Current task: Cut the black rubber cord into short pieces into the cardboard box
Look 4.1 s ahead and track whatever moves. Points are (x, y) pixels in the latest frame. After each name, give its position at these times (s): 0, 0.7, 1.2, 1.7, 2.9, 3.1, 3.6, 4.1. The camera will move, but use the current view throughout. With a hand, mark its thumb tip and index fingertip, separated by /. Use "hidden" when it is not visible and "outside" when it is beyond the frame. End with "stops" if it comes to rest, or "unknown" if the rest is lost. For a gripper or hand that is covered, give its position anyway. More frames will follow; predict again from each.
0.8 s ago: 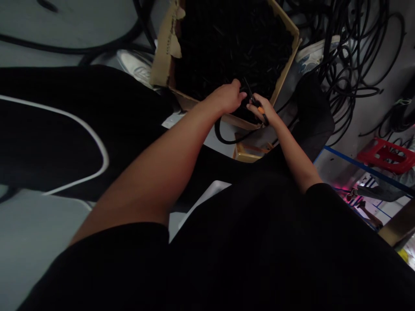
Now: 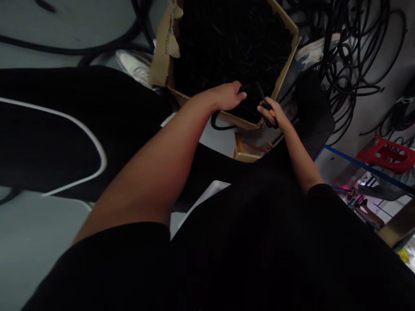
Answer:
black and orange scissors: (267, 108) (264, 107) (256, 100) (259, 106) (359, 150) (411, 175) (375, 162) (305, 159)
long black rubber cord: (214, 124) (219, 121) (218, 122) (220, 126) (271, 87) (291, 91) (313, 112) (289, 123)
left hand: (248, 97)/(246, 95) (250, 93)/(250, 89) (249, 92)/(248, 92) (253, 106)/(247, 105) outside/(225, 35) outside/(230, 26) (274, 80)/(271, 98) unknown
right hand: (248, 105)/(256, 107) (245, 106)/(251, 107) (234, 97)/(246, 101) (238, 101)/(248, 107) (329, 155)/(334, 146) (376, 175)/(390, 166) (338, 155)/(351, 149) (295, 155)/(298, 151)

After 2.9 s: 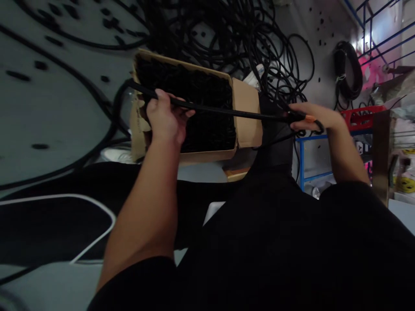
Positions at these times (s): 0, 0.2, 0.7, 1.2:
black and orange scissors: (303, 117) (333, 111) (316, 118) (283, 151)
long black rubber cord: (217, 111) (229, 105) (260, 112) (254, 130)
left hand: (136, 75)/(172, 96) (139, 74)/(172, 90) (223, 107)/(230, 121) unknown
right hand: (287, 133)/(286, 125) (319, 125)/(317, 113) (292, 129)/(297, 120) (273, 151)/(275, 148)

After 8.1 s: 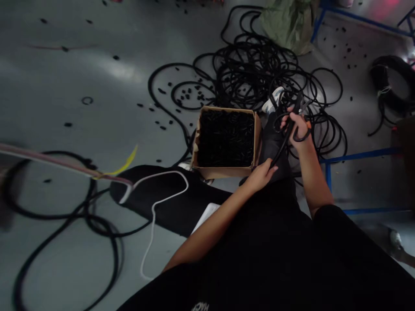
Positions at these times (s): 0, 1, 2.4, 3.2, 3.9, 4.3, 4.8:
black and orange scissors: (299, 121) (271, 190) (238, 150) (241, 156) (235, 148) (241, 156) (238, 150)
long black rubber cord: (281, 149) (236, 171) (216, 191) (222, 188) (222, 191) (226, 192) (220, 191)
left hand: (277, 165)/(273, 167) (221, 145)/(226, 145) (226, 150)/(228, 150) (223, 155)/(223, 152) (225, 148)/(228, 149) (227, 153)/(230, 152) (229, 151)/(231, 157)
right hand: (286, 104)/(286, 109) (261, 199)/(265, 195) (223, 154)/(231, 153) (236, 161)/(238, 159) (226, 153)/(235, 151) (230, 161)/(237, 159) (224, 155)/(236, 153)

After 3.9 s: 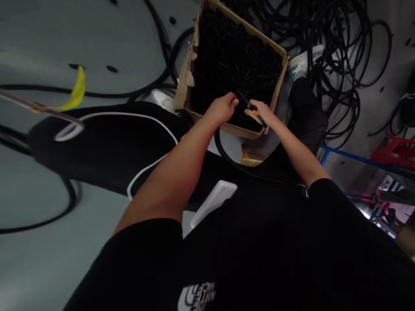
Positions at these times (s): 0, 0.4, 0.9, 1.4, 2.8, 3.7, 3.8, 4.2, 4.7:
black and orange scissors: (252, 108) (254, 120) (254, 112) hidden (259, 115) (267, 117) (268, 119) (266, 119) (265, 127)
long black rubber cord: (222, 153) (224, 153) (222, 153) (225, 152) (223, 155) (215, 161) (212, 162) (209, 160) (220, 147)
left hand: (238, 102)/(239, 103) (235, 108)/(237, 106) (242, 108)/(242, 116) (236, 115)/(237, 110) (245, 110)/(246, 112) (241, 102)/(247, 101) (242, 108)/(248, 106) (241, 106)/(240, 108) (232, 112)/(223, 100)
right hand: (238, 109)/(250, 111) (240, 121)/(248, 121) (237, 113)/(250, 114) unknown

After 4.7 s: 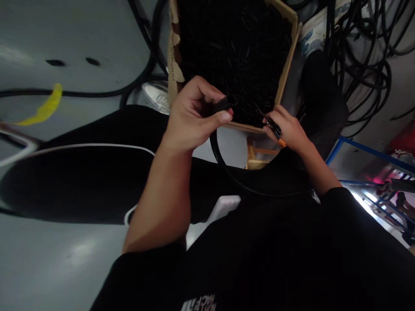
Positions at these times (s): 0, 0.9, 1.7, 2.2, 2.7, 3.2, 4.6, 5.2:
black and orange scissors: (272, 127) (259, 119) (259, 119) (255, 132) (258, 160) (262, 158) (263, 111) (270, 111)
long black rubber cord: (221, 162) (225, 168) (220, 165) (230, 150) (227, 128) (225, 133) (224, 151) (242, 140)
left hand: (230, 122)/(220, 102) (250, 109)/(233, 108) (251, 105)/(233, 109) (243, 93)/(236, 97) (208, 46)/(208, 76) (215, 50)/(218, 73) (248, 95)/(247, 109) (252, 95)/(249, 98)
right hand: (263, 126)/(260, 120) (248, 118)/(249, 114) (250, 119)/(253, 121) (244, 132)/(247, 132) (240, 169)/(249, 164) (250, 163)/(254, 158) (249, 116)/(260, 113) (255, 115)/(262, 109)

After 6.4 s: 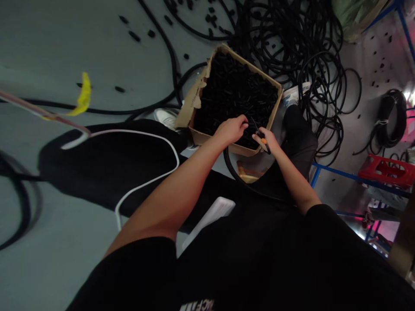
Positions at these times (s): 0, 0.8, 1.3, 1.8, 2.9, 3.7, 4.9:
black and orange scissors: (261, 136) (265, 135) (263, 146) (262, 149) (255, 131) (267, 141) (258, 128)
long black rubber cord: (229, 164) (227, 162) (251, 158) (249, 147) (231, 165) (240, 166) (235, 162)
left hand: (245, 127)/(249, 126) (245, 127)/(247, 129) (253, 123)/(245, 114) (252, 112)/(242, 109) (248, 131)/(243, 125) (260, 126)/(251, 122) (245, 123)/(247, 118)
right hand: (247, 135)/(257, 136) (252, 136)/(262, 135) (252, 146)/(256, 146) (248, 149)/(254, 149) (247, 135)/(253, 134) (251, 143)/(259, 140) (244, 127)/(253, 129)

